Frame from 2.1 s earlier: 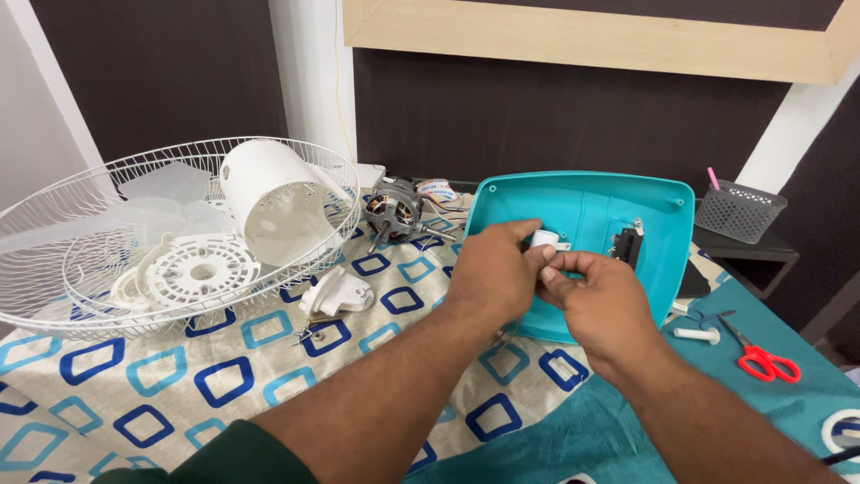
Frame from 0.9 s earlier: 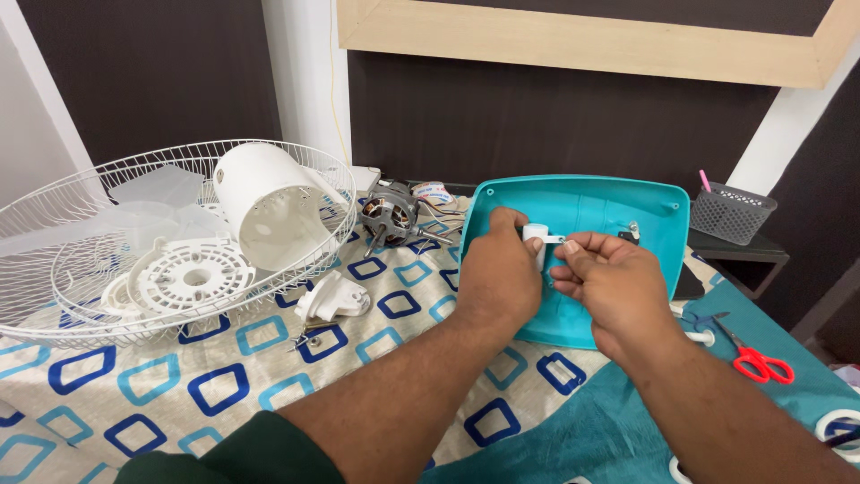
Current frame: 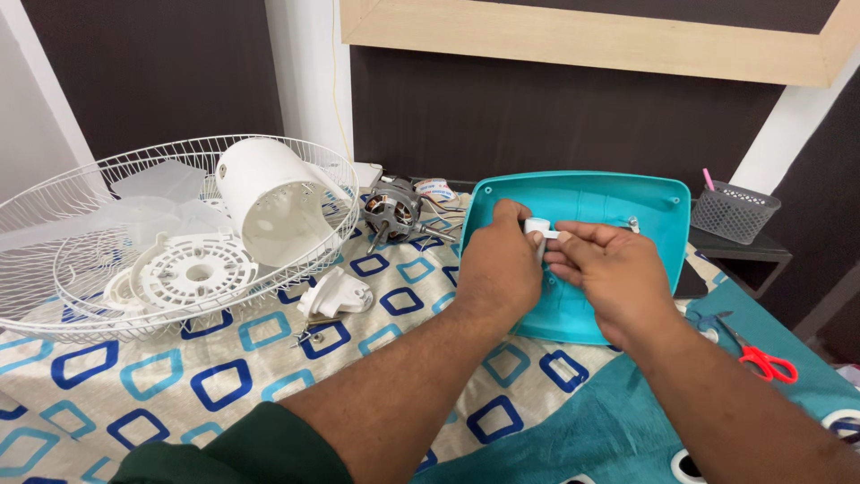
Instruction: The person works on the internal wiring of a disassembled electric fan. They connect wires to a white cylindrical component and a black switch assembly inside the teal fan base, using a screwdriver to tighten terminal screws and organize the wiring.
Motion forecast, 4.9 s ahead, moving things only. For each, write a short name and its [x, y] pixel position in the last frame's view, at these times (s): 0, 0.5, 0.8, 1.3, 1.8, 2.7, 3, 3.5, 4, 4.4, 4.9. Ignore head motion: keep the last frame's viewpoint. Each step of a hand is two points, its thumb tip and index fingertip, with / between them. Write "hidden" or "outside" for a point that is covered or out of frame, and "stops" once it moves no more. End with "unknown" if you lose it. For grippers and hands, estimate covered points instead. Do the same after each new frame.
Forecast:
white cylindrical capacitor: [537, 233] [538, 233] [543, 233] hidden hidden [554, 260] [554, 258] [540, 254] stops
left hand: [539, 232]/[523, 217] [542, 234]/[525, 220] [547, 243]/[539, 209] [565, 233]/[563, 233] [564, 234]/[560, 231] [561, 234]/[559, 234] [558, 235]/[559, 231] [539, 255]/[534, 208] [507, 280]/[453, 229] [503, 285]/[447, 235] [501, 285]/[450, 240]
right hand: [564, 235]/[553, 229] [565, 229]/[556, 230] [566, 229]/[558, 230] [574, 240]/[565, 237] [570, 241]/[558, 237] [577, 325]/[582, 311] [577, 297]/[582, 285] [570, 247]/[575, 232] [561, 231]/[565, 225] [563, 234]/[570, 226] [722, 311]/[767, 291]

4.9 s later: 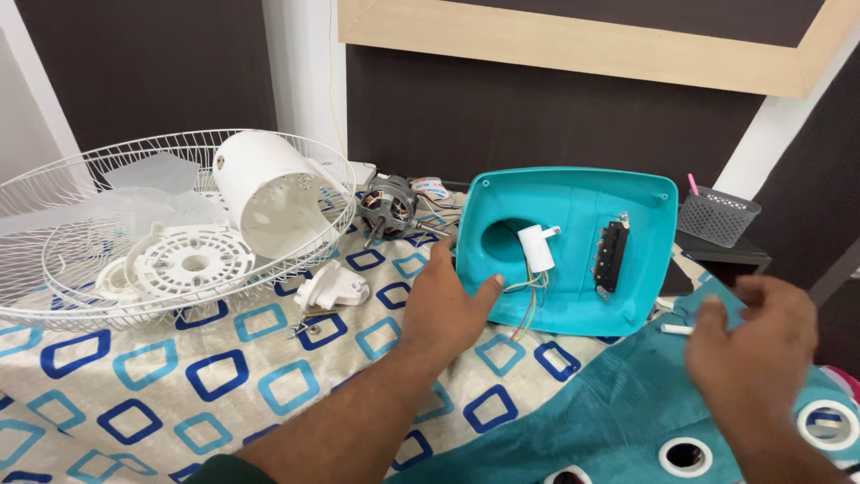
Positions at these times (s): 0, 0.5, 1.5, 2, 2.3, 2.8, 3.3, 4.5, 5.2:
red-handled scissors: [740, 349] [739, 347] [740, 340] [755, 330] [752, 339] [746, 358] stops
small blue-handled scissors: [692, 316] [692, 316] [692, 316] [692, 316] [692, 316] hidden hidden [582, 286] [595, 242]
left hand: [498, 279]/[449, 235] [495, 280]/[449, 242] [502, 281]/[443, 218] [502, 284]/[447, 219] [499, 282]/[444, 221] [489, 274]/[436, 223] [493, 276]/[437, 225] [568, 252]/[574, 258] [560, 261]/[499, 226]
right hand: [708, 307]/[750, 289] [726, 358]/[769, 345] [732, 346]/[747, 357] [744, 341]/[743, 323] [714, 334]/[736, 335] [694, 326]/[700, 313] [691, 323]/[708, 315] [580, 292]/[577, 281] [600, 247]/[601, 241]

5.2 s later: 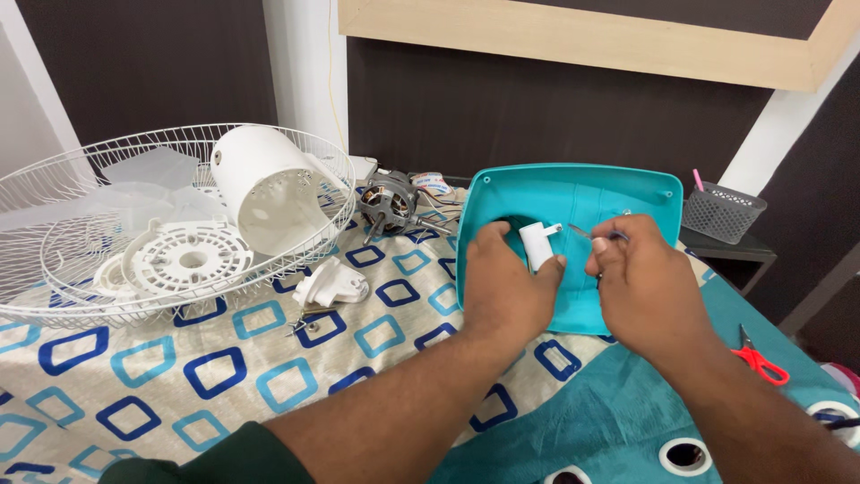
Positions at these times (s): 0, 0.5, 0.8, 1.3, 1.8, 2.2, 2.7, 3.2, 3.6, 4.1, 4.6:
white cylindrical capacitor: [536, 245] [534, 239] [534, 237] [531, 232] [527, 226] stops
small blue-handled scissors: [594, 238] [589, 238] [589, 238] [588, 239] [577, 246] [602, 243] [592, 242] [595, 240] [579, 252] [594, 248] [590, 247]
left hand: [558, 257]/[496, 222] [551, 242]/[521, 229] [547, 241]/[526, 233] [547, 239]/[525, 221] [539, 233]/[519, 211] [540, 230]/[521, 213] [541, 233]/[524, 216] [542, 232]/[522, 212] [541, 234]/[520, 213] [539, 236]/[515, 210] [538, 235]/[513, 210]
right hand: [599, 243]/[600, 237] [593, 243]/[595, 241] [593, 245]/[597, 242] [588, 243]/[603, 235] [590, 251]/[575, 250] [600, 238]/[592, 238] [589, 247]/[584, 239] [588, 247]/[589, 234] [593, 244]/[567, 245] [589, 253]/[598, 248] [589, 257]/[588, 250]

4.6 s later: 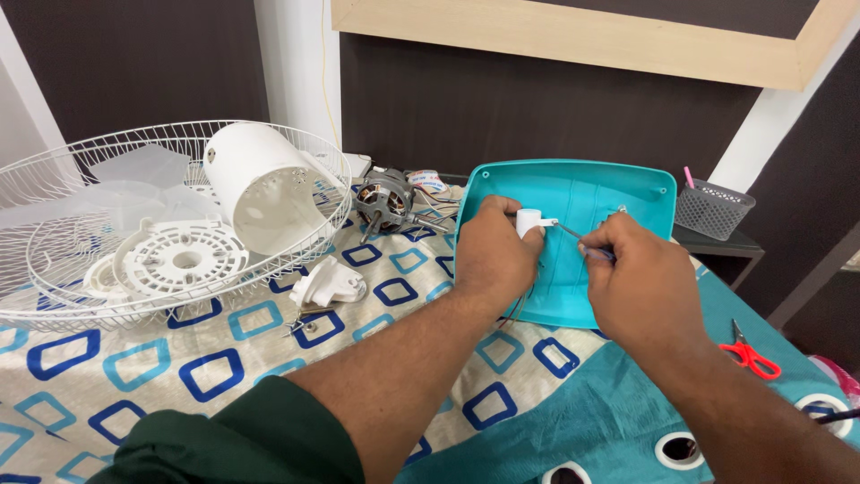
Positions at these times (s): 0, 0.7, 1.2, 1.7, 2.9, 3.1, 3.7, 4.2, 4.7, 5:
white cylindrical capacitor: [528, 223] [527, 221] [535, 218] [527, 226] [522, 230] [522, 227] [528, 238] [526, 244] stops
small blue-handled scissors: [589, 245] [575, 248] [591, 252] [591, 241] [569, 257] [566, 250] [559, 254] [550, 250] [555, 248] [562, 239]
left hand: [538, 232]/[513, 208] [537, 230]/[514, 205] [539, 236]/[526, 202] [534, 234]/[525, 145] [536, 230]/[516, 163] stops
right hand: [590, 254]/[588, 247] [582, 238]/[556, 239] [592, 248]/[581, 252] [585, 245]/[592, 239] [576, 241]/[551, 238] [578, 241]/[556, 246] [573, 251]/[549, 253] [559, 250]/[549, 248] [522, 271]/[552, 248] [532, 267]/[568, 226]

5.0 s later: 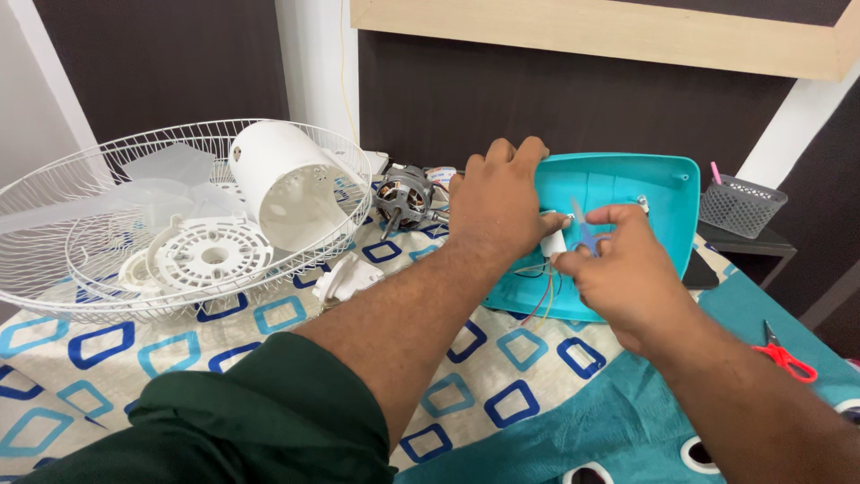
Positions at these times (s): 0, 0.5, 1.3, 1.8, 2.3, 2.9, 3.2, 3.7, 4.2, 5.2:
small blue-handled scissors: [586, 234] [581, 244] [573, 227] [586, 230] [597, 234] [594, 234] [612, 233] [602, 234] [596, 237] [603, 243]
right hand: [555, 263]/[592, 220] [561, 252]/[574, 270] [585, 217]/[568, 269] [607, 235]/[582, 233] [587, 240]/[579, 261] [580, 254]/[600, 237] [598, 236]/[611, 230] [590, 236]/[596, 228] [588, 243]/[587, 231] [611, 227]/[594, 256]

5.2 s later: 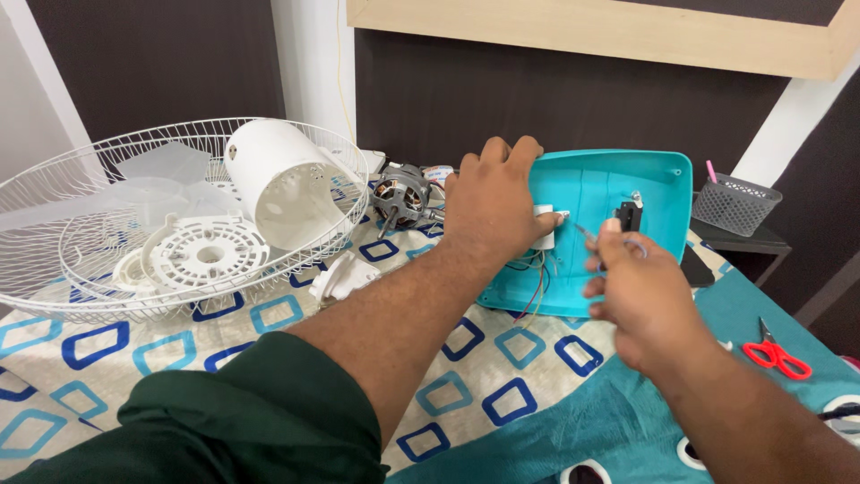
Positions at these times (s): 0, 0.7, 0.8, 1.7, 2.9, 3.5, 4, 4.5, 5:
small blue-handled scissors: [602, 243] [599, 299] [618, 286] [589, 269] [589, 240] [588, 241] [587, 240] [580, 237] [587, 233]
right hand: [610, 226]/[593, 256] [607, 307]/[602, 314] [622, 282]/[604, 295] [590, 268]/[578, 280] [597, 275]/[607, 245] [578, 269]/[599, 260] [575, 263]/[595, 263] [573, 250]/[584, 265] [602, 225]/[571, 240]

